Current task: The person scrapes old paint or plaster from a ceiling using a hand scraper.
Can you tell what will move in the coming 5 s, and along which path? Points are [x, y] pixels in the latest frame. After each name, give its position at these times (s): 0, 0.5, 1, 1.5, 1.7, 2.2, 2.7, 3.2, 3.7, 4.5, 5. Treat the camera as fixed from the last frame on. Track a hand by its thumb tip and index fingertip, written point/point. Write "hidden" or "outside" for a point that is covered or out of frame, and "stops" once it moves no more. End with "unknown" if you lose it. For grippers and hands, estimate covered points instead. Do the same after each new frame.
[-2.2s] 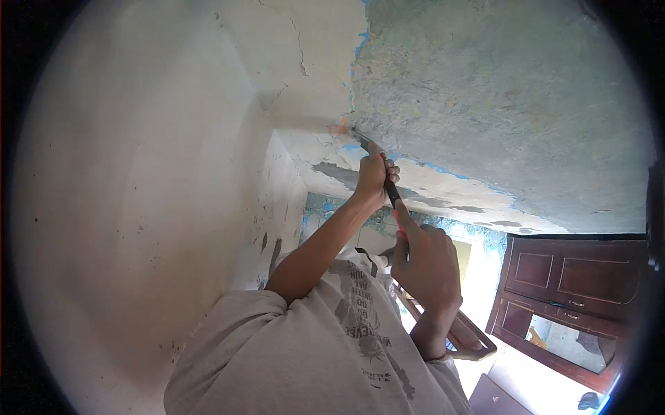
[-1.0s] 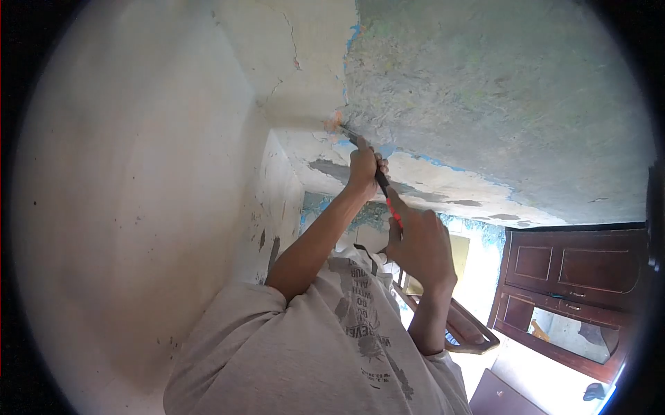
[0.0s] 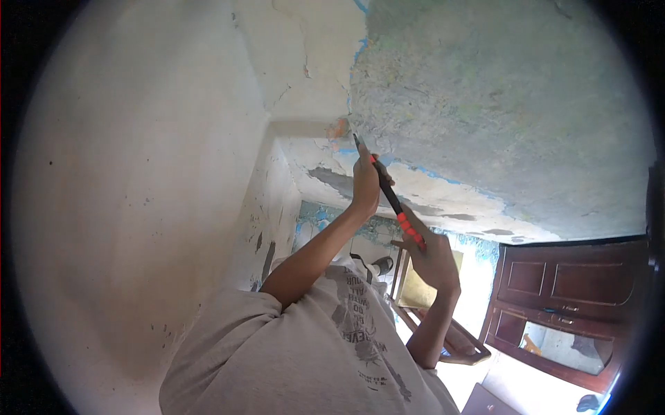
black and red long-handled scraper: [389, 193] [399, 189] [407, 183] [402, 177] [397, 173] [392, 173] [397, 173] [389, 172] [389, 173] [395, 172] [387, 168]
left hand: [360, 145]/[377, 159] [370, 145]/[384, 162] [406, 170]/[391, 169] [403, 142]/[392, 161] [397, 139]/[387, 159] [391, 136]/[383, 157] [396, 137]/[386, 156] [392, 137]/[383, 159] [392, 138]/[383, 158] [396, 138]/[387, 158] [391, 135]/[382, 156]
right hand: [406, 236]/[407, 206] [436, 227]/[427, 222] [467, 201]/[446, 225] [436, 219]/[432, 235] [426, 209]/[427, 228] [416, 208]/[420, 225] [414, 209]/[416, 229] [408, 211]/[416, 228] [407, 209]/[414, 227] [420, 210]/[421, 228] [405, 206]/[412, 223]

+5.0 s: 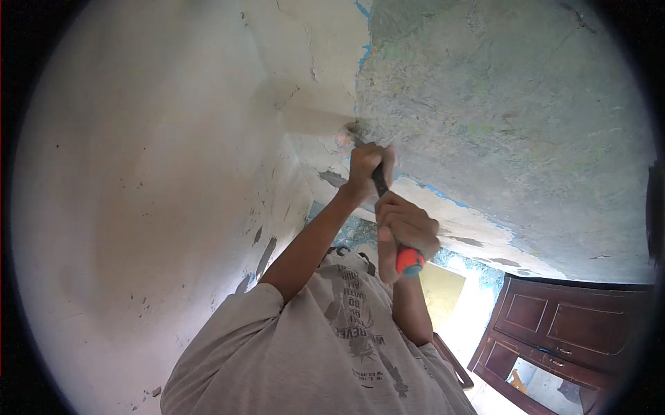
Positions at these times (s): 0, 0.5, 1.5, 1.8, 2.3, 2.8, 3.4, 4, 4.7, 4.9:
black and red long-handled scraper: [380, 183] [393, 188] [387, 185] [389, 185] [382, 186] [387, 186] [386, 187] [386, 185] [386, 184] [379, 181]
right hand: [385, 226]/[393, 244] [401, 233]/[409, 253] [385, 228]/[400, 246] [387, 229]/[402, 247] [389, 229]/[403, 248] [385, 232]/[398, 249] [387, 241]/[399, 256] [387, 233]/[400, 251] [381, 230]/[400, 247] [377, 230]/[396, 246]

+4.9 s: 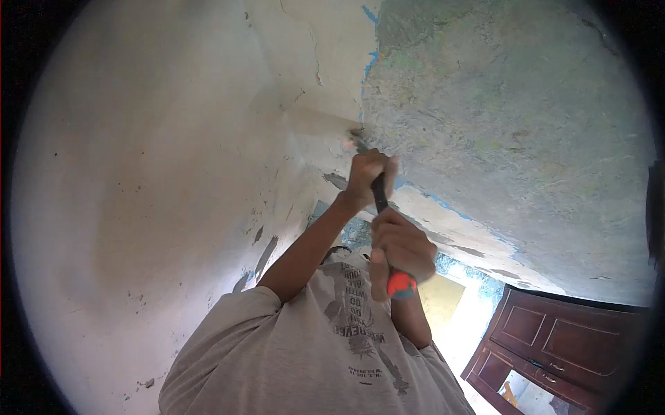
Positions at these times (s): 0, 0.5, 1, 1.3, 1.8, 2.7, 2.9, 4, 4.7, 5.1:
right hand: [372, 247]/[390, 264] [378, 246]/[389, 264] [379, 252]/[393, 271] [383, 255]/[396, 274] [380, 238]/[391, 256] [366, 241]/[376, 260] [364, 240]/[375, 257] [367, 237]/[377, 259] [354, 237]/[363, 257] [355, 238]/[367, 260]

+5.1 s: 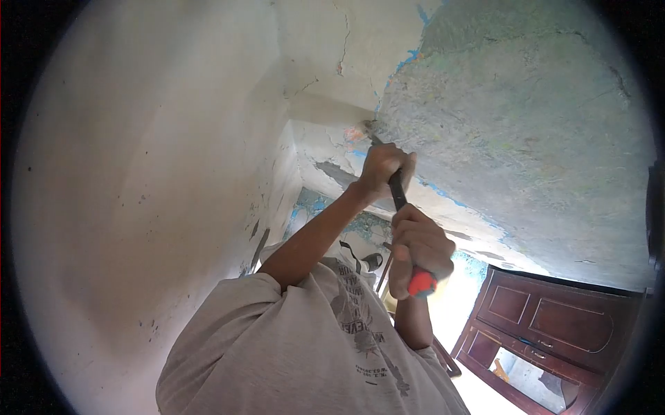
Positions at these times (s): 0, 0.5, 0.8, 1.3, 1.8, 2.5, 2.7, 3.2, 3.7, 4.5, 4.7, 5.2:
black and red long-handled scraper: [398, 192] [389, 191] [389, 187] [398, 194] [394, 197] [391, 187] [392, 188] [397, 199] [402, 206] [388, 209] [393, 208] [397, 211]
left hand: [411, 158]/[395, 174] [403, 158]/[389, 175] [403, 156]/[389, 171] [412, 160]/[395, 175] [410, 160]/[395, 176] [400, 157]/[388, 173] [400, 168]/[386, 178] [385, 180]/[383, 171] [378, 165]/[382, 170] [367, 160]/[379, 177] [370, 157]/[382, 173] [370, 157]/[383, 173]
right hand: [400, 239]/[405, 257] [391, 237]/[401, 254] [399, 230]/[405, 246] [402, 236]/[404, 253] [399, 236]/[402, 254] [407, 217]/[405, 233] [416, 240]/[410, 236] [421, 240]/[417, 215] [416, 250]/[416, 222] [396, 255]/[399, 225] [402, 249]/[405, 221] [404, 251]/[408, 223]

